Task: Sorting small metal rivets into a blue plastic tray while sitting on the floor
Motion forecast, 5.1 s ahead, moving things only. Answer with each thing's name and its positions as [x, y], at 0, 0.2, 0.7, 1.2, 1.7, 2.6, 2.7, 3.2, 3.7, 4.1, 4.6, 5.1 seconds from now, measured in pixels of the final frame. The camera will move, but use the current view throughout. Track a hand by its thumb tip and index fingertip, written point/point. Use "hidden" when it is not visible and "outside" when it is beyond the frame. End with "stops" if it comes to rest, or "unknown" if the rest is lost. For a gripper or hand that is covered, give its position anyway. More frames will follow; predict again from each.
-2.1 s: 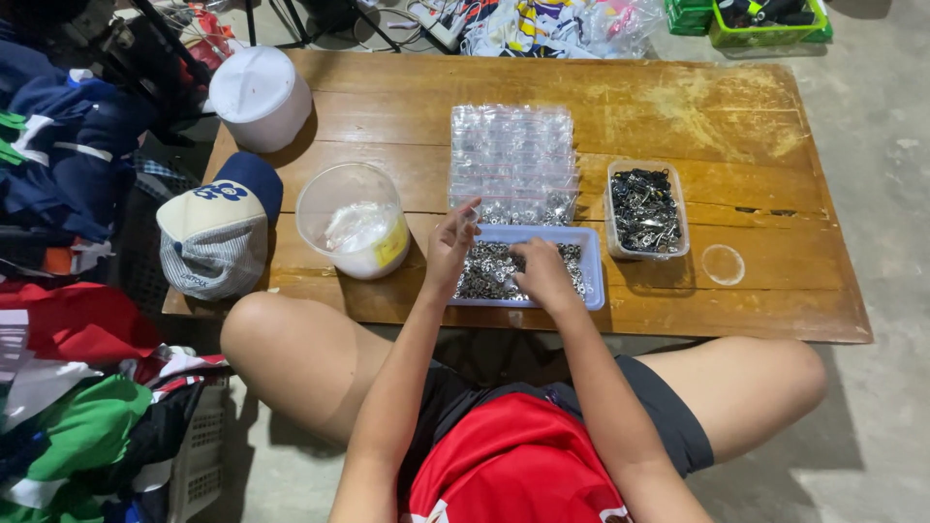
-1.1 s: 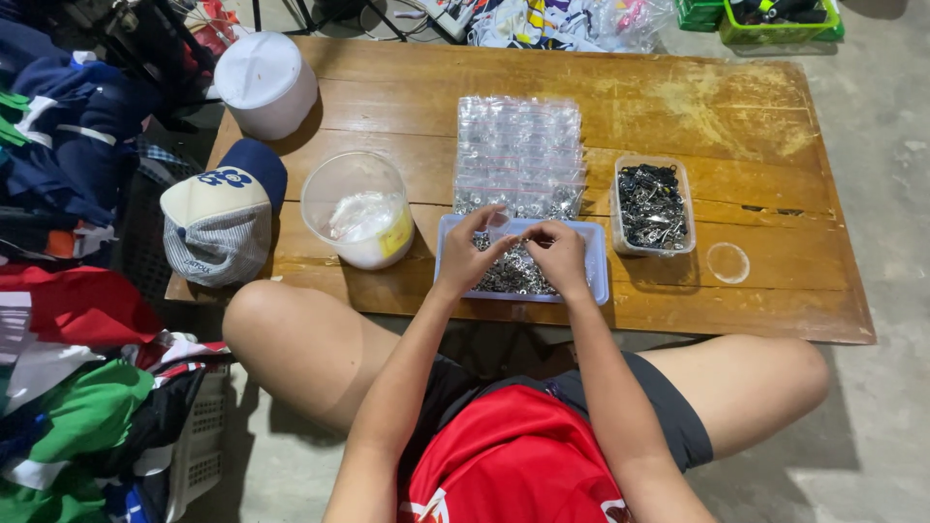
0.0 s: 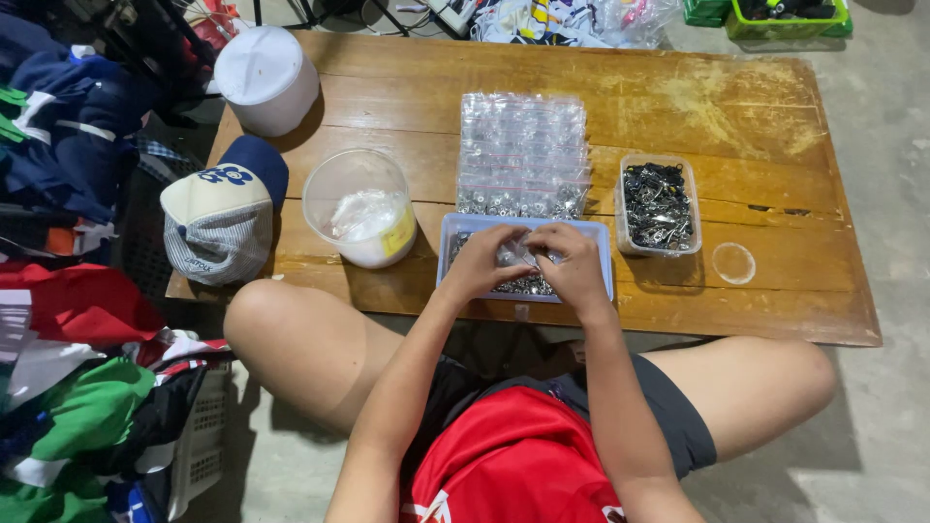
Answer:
small clear zip bag: [513, 254] [513, 255] [513, 256] [513, 256] [509, 247] [524, 246] [523, 247] [528, 250] [525, 258] [526, 270] [491, 229] [492, 229]
left hand: [533, 272]/[529, 230] [533, 273]/[529, 232] [533, 273]/[529, 231] [534, 274]/[529, 232] [530, 260]/[507, 239] [527, 251]/[518, 244] [525, 253]/[515, 245] [530, 248]/[522, 245] [515, 253]/[534, 226] [523, 283]/[537, 240] [489, 218]/[501, 208] [478, 212]/[505, 205]
right hand: [535, 247]/[525, 246] [534, 246]/[525, 248] [529, 247]/[523, 245] [531, 244]/[525, 241] [534, 270]/[525, 231] [531, 262]/[534, 236] [527, 263]/[534, 235] [528, 261]/[533, 253] [530, 276]/[530, 272] [535, 286]/[530, 283] [535, 267]/[545, 244] [539, 281]/[536, 268]

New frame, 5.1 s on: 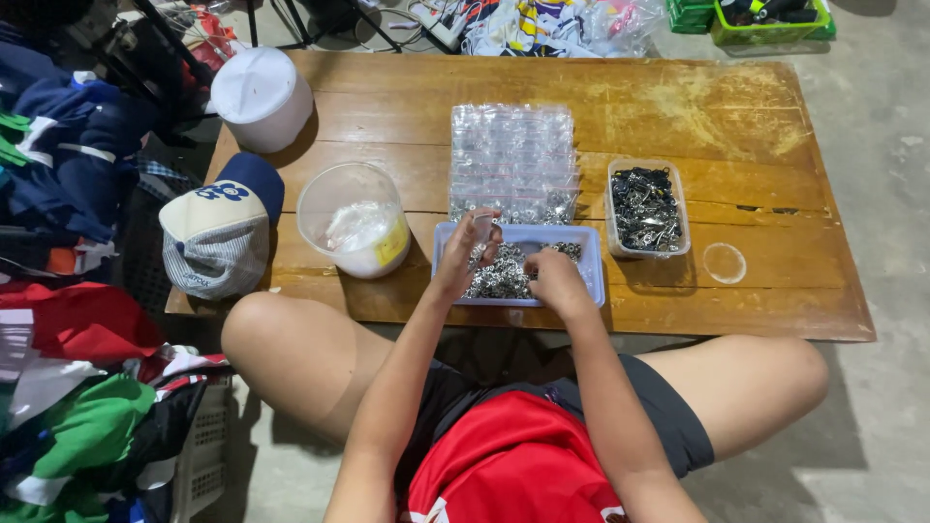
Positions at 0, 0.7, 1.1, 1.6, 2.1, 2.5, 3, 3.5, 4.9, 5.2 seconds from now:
small clear zip bag: [482, 237] [480, 234] [481, 236] [489, 239] [496, 253] [503, 267] [511, 268] [511, 268] [504, 248] [469, 244]
handful of metal rivets: hidden hidden hidden hidden [543, 265] [558, 247] [545, 244] [539, 255] hidden hidden
left hand: [467, 221]/[495, 213] [468, 223]/[490, 211] [472, 222]/[491, 212] [483, 228]/[499, 218] [520, 272]/[506, 228] [527, 276]/[515, 244] [527, 280]/[518, 245] [526, 282]/[517, 247] [504, 251]/[494, 247] [474, 234]/[467, 232]
right hand: [532, 287]/[529, 275] [529, 276]/[522, 263] [536, 270]/[530, 257] [528, 271]/[529, 257] [537, 262]/[529, 252] [569, 225]/[561, 226] [570, 219]/[545, 221] [573, 221]/[533, 225] [511, 267]/[523, 229] [516, 282]/[516, 266]

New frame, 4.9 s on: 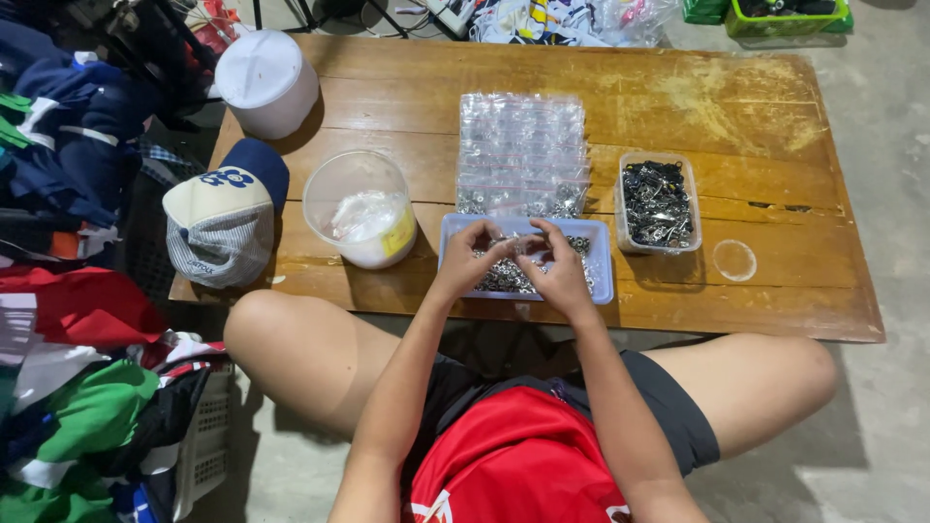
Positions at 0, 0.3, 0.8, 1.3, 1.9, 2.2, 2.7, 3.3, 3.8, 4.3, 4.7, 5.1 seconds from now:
small clear zip bag: [511, 240] [477, 235] [481, 229] [481, 227] [492, 231] [503, 239] [515, 257] [515, 255] [513, 257] [495, 257] [504, 246] [503, 237]
handful of metal rivets: hidden hidden hidden [554, 253] [565, 251] [564, 249] [556, 229] [547, 233] hidden hidden hidden hidden
left hand: [512, 243]/[501, 239] [482, 225]/[475, 223] [467, 213]/[495, 208] [479, 220]/[489, 200] [497, 231]/[505, 208] [519, 254]/[513, 218] [528, 267]/[521, 234] [527, 272]/[523, 236] [528, 267]/[519, 238] [512, 246]/[486, 240] [517, 247]/[504, 244] [515, 245]/[499, 253]
right hand: [518, 260]/[531, 221] [523, 275]/[523, 258] [513, 282]/[514, 274] [548, 243]/[549, 233] [566, 227]/[553, 232] [564, 223]/[554, 238] [584, 197]/[559, 211] [571, 204]/[539, 213] [577, 208]/[535, 205] [506, 278]/[497, 236] [508, 260]/[511, 225] [507, 261]/[509, 239]

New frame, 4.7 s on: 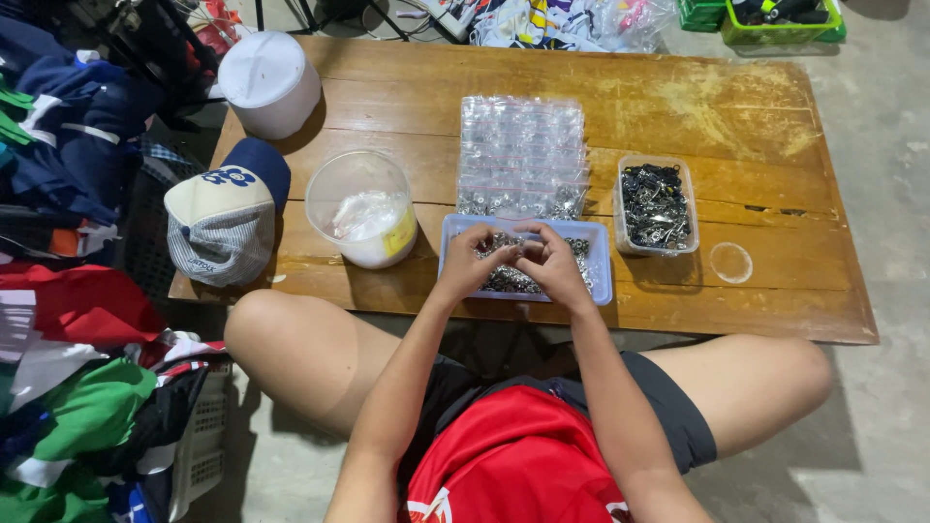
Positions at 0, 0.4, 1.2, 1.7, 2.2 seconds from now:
left hand: [519, 248]/[505, 245] [517, 246]/[500, 254] [502, 235]/[495, 241] stops

